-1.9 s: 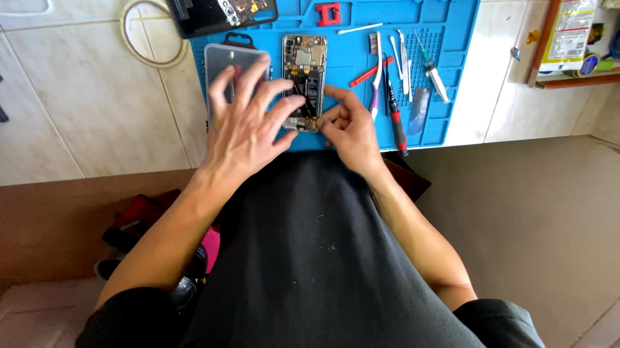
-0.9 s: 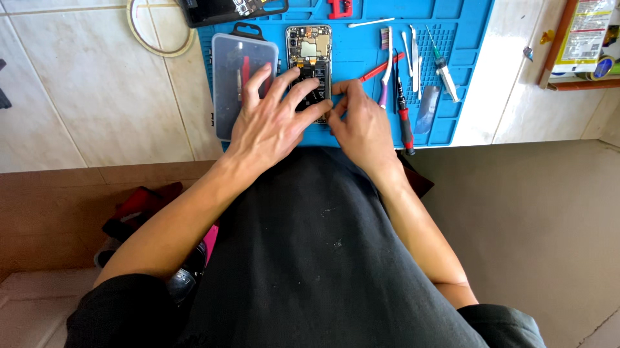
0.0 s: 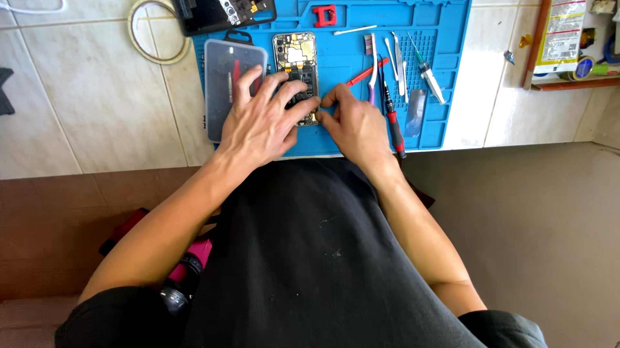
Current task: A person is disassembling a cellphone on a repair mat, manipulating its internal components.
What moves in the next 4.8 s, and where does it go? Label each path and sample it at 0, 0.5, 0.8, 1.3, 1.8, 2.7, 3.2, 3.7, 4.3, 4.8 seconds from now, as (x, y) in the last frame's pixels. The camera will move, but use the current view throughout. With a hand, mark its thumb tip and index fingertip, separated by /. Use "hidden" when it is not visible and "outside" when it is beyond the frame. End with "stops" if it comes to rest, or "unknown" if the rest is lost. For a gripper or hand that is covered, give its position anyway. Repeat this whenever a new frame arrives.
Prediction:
left hand: (291, 125)/(314, 103) (292, 128)/(314, 99) (291, 127)/(313, 97) (299, 132)/(319, 88) (323, 119)/(318, 67) (303, 103)/(312, 74) (306, 103)/(314, 64) (293, 100)/(311, 98) (292, 105)/(309, 101) (299, 128)/(313, 102)
right hand: (321, 117)/(329, 107) (331, 134)/(323, 116) (329, 138)/(322, 112) (333, 146)/(327, 112) (333, 153)/(326, 115) (315, 151)/(322, 116) (320, 149)/(324, 118) (345, 136)/(322, 112) (330, 155)/(319, 115) (336, 136)/(326, 117)

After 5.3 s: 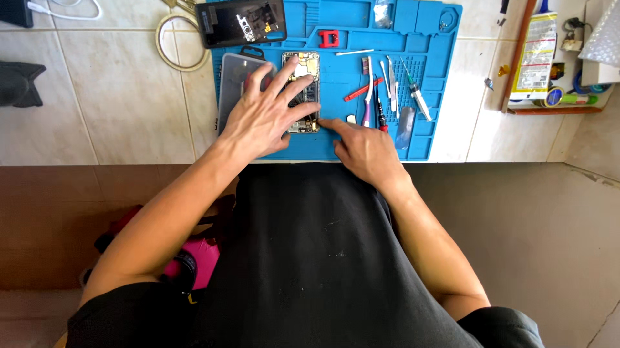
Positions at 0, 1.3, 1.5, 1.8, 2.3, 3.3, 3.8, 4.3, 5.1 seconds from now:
small black phone speaker module: (351, 120) (354, 126) (352, 126) (352, 128) (351, 129) (329, 139) (316, 136) (307, 132) (302, 133)
left hand: (282, 139)/(315, 103) (275, 125)/(315, 103) (274, 126)/(316, 103) (272, 121)/(315, 102) (275, 126)/(318, 83) (312, 140)/(319, 113) (305, 140)/(301, 124) (295, 140)/(282, 127) (289, 137)/(278, 131)
right hand: (339, 141)/(323, 119) (346, 133)/(365, 123) (350, 131)/(364, 123) (346, 136)/(364, 125) (352, 135)/(364, 130) (338, 142)/(333, 140) (332, 134)/(327, 125) (329, 136)/(331, 120) (317, 144)/(321, 128)

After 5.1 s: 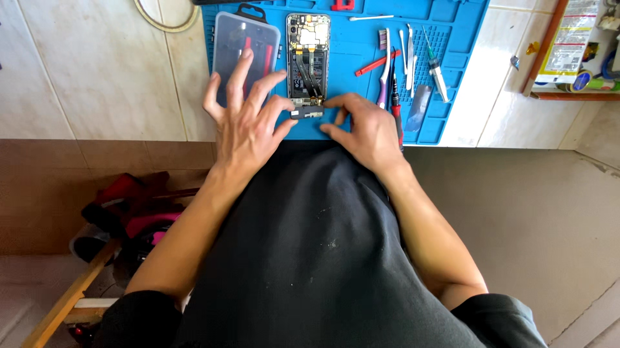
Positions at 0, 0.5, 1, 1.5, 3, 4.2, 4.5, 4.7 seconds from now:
left hand: (293, 117)/(283, 111) (294, 115)/(286, 108) (296, 111)/(288, 105) (297, 110)/(287, 102) (301, 103)/(298, 104) (303, 98)/(309, 102) (306, 91)/(304, 105) (301, 90)/(300, 109)
right hand: (324, 126)/(330, 107) (323, 114)/(329, 105) (324, 111)/(332, 103) (323, 109)/(330, 102) stops

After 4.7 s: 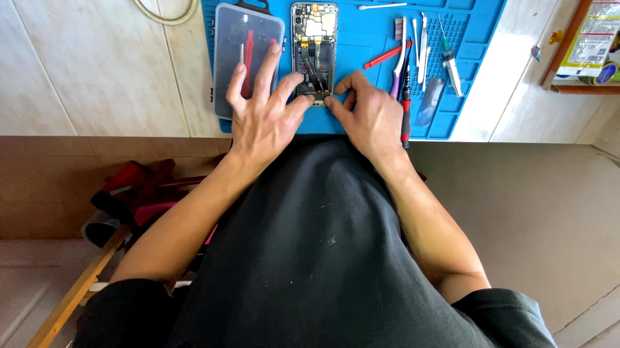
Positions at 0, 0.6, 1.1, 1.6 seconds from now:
left hand: (306, 87)/(305, 106) (312, 93)/(310, 100) (293, 115)/(311, 101) (295, 110)/(312, 99)

